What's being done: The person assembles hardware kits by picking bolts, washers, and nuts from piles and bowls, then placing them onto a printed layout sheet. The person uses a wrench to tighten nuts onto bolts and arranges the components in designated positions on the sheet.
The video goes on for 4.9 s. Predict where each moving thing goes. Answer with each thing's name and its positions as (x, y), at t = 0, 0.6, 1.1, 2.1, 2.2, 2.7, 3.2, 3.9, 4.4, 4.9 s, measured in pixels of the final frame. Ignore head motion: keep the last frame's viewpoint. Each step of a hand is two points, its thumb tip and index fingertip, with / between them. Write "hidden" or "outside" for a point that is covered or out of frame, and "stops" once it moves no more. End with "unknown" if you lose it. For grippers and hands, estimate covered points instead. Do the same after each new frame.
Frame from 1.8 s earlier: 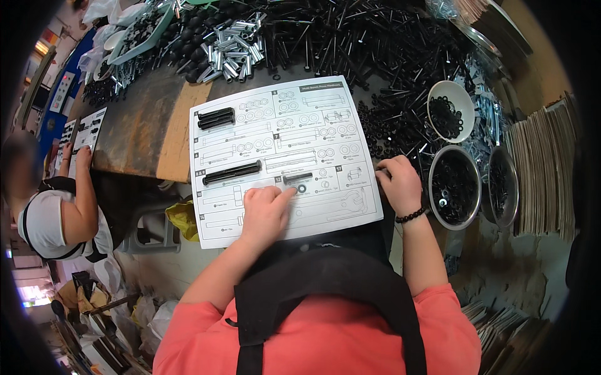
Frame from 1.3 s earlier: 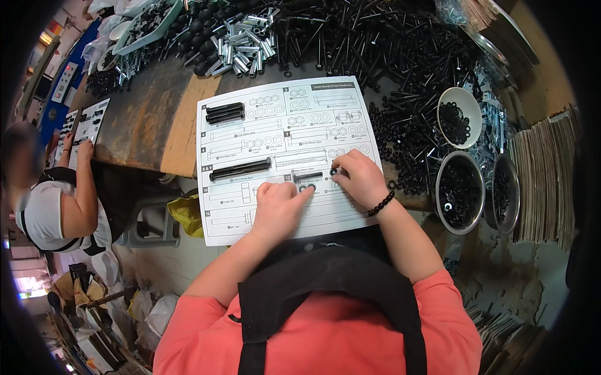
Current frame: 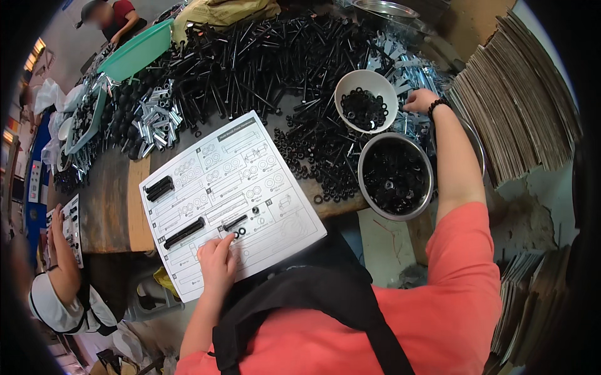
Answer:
silver hex key: hidden (416, 111) (305, 223) (298, 237) stops
left hand: (229, 253)/(232, 236) (227, 253)/(231, 236) (238, 252)/(241, 234) (280, 250)/(277, 247) (280, 251)/(276, 247) (199, 195)/(192, 183) (177, 142)/(173, 144) (208, 250)/(204, 241) (211, 249)/(208, 238) (204, 256)/(196, 240)
right hand: (407, 109)/(409, 104) (412, 112)/(411, 110) (321, 193)/(310, 188) (313, 234)/(308, 220) (321, 223)/(318, 210) (342, 203)/(338, 196) (321, 234)/(315, 227) (300, 239)/(292, 234) (311, 238)/(305, 232) (350, 206)/(346, 199)

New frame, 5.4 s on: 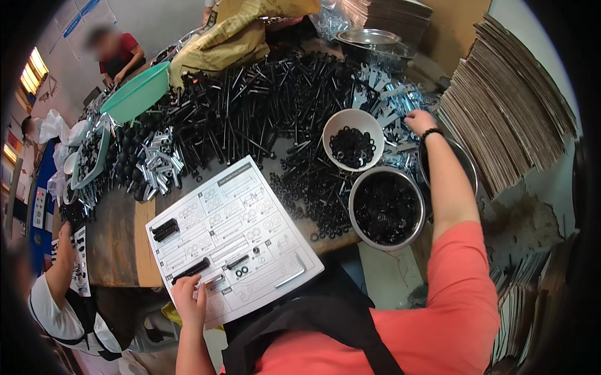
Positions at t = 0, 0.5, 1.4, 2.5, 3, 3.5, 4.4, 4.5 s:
pair of flat silver wrenches: hidden hidden (422, 108) (238, 257) (214, 262) (254, 276) (268, 276) (268, 276)
left hand: (202, 288)/(198, 279) (202, 293)/(199, 285) (211, 283)/(207, 274) (212, 242)/(234, 229) (207, 253)/(208, 245) (247, 293)/(236, 274) (249, 295)/(245, 281) (250, 294)/(245, 281)
right hand: (404, 120)/(407, 118) (394, 117)/(406, 116) (419, 107)/(418, 109) (248, 260)/(236, 257) (254, 272)/(233, 253) (280, 271)/(270, 262) (321, 236)/(319, 227) (325, 234)/(322, 226)

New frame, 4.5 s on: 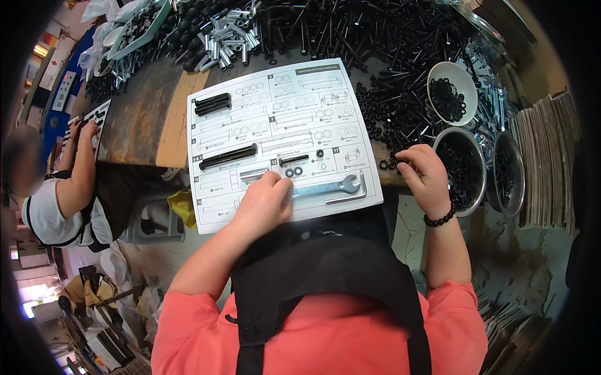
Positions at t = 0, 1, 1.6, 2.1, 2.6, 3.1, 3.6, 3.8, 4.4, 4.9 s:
bunch of black bolts: hidden hidden (385, 71) (326, 74) (318, 84) (326, 82) (320, 81) stops
handful of black washers: hidden hidden hidden hidden hidden hidden hidden hidden (466, 153) (367, 109)
left hand: (286, 203)/(288, 186) (278, 196)/(280, 183) (263, 193)/(266, 181) (313, 95)/(314, 67) (310, 92)/(309, 82) (313, 93)/(317, 83) (257, 90)/(254, 74) (216, 119)/(212, 105) (188, 149)/(188, 141) (213, 144)/(216, 134)
right hand: (401, 167)/(402, 157) (412, 70)/(407, 67) (396, 71)/(394, 69) (334, 84)/(332, 80) (339, 86)/(341, 77) (434, 134)/(432, 121) (447, 178)/(448, 151) (448, 169)/(447, 154) (468, 156)/(467, 148) (370, 115)/(366, 109)

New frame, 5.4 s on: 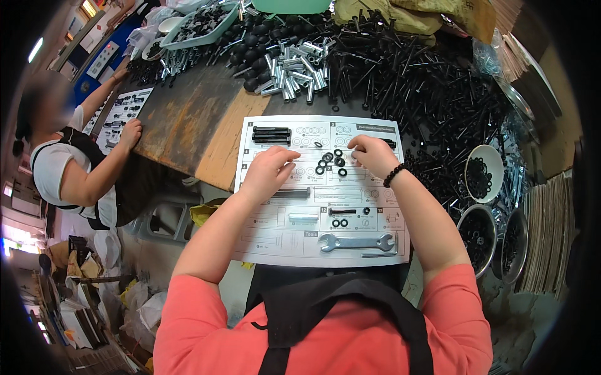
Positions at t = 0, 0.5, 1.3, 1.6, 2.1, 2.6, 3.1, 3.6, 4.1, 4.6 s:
handful of black washers: (331, 162) (324, 165) (328, 165) (327, 165) (322, 165) (316, 174) (335, 161) (331, 161) (342, 165) (344, 160)
left hand: (290, 166)/(295, 157) (306, 152)/(320, 143) (298, 182)/(311, 181) (296, 179)/(311, 176) (298, 159)/(312, 149) (285, 154)/(297, 144) (309, 167)/(324, 160) (305, 154)/(317, 146) (324, 170)/(336, 161) (338, 160)/(340, 156)
right hand: (354, 155)/(348, 151) (339, 165)/(329, 161) (335, 182)/(325, 174) (338, 183)/(328, 175) (338, 173)/(326, 166) (324, 150)/(309, 142) (355, 159)/(341, 155) (349, 153)/(337, 146) (365, 174)/(355, 169) (356, 164)/(354, 159)

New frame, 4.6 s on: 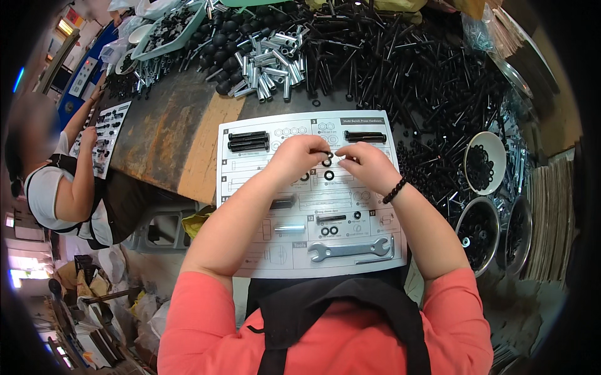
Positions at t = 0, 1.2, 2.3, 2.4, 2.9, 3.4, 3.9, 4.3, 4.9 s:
handful of black washers: (328, 162) (330, 157) (305, 148) stops
few black washers: hidden hidden hidden hidden hidden (475, 219) (386, 170) (378, 185) (378, 188)
left hand: (323, 160)/(325, 155) (312, 154)/(328, 147) (313, 170)/(329, 167) (309, 180)/(324, 179) (360, 174)/(373, 171) (343, 163)/(365, 157) (346, 172)/(363, 167) (353, 182)/(369, 178) (355, 196)/(372, 193)
right hand: (343, 162)/(341, 157) (373, 153)/(363, 146) (376, 168)/(365, 155) (402, 172)/(394, 157) (461, 247)/(471, 224) (474, 221)/(476, 217) (397, 170)/(393, 167) (381, 195)/(381, 187) (391, 201)/(386, 192)

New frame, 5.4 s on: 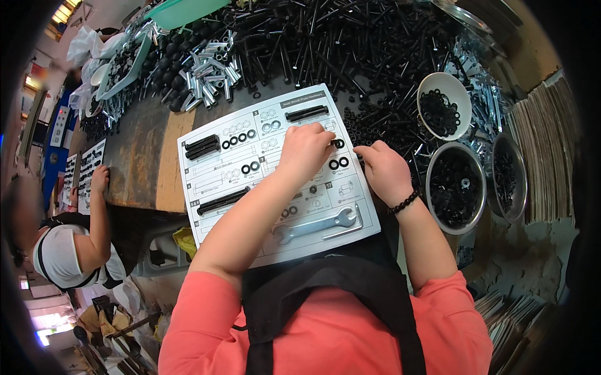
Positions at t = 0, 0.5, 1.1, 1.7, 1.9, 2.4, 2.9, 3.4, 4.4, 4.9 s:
printed layout sheet: (273, 173) (273, 173) (273, 173) (273, 173) (271, 176) (274, 170) (267, 172) (227, 187) (158, 176) (147, 179)
left hand: (330, 149)/(332, 140) (321, 158)/(322, 153) (329, 160)/(328, 152) (200, 230)/(188, 216) (201, 254)/(188, 244) (208, 255)/(207, 251) (203, 246)/(209, 248) (161, 242)/(166, 241) (148, 232)/(150, 221) (152, 224)/(146, 216)
right hand: (362, 162)/(356, 153) (351, 153)/(343, 145) (356, 145)/(346, 135) (443, 180)/(441, 162) (370, 192)/(367, 175) (372, 175)/(368, 164) (369, 188)/(360, 172) (317, 202)/(308, 187) (169, 205)/(168, 202) (294, 184)/(288, 173)

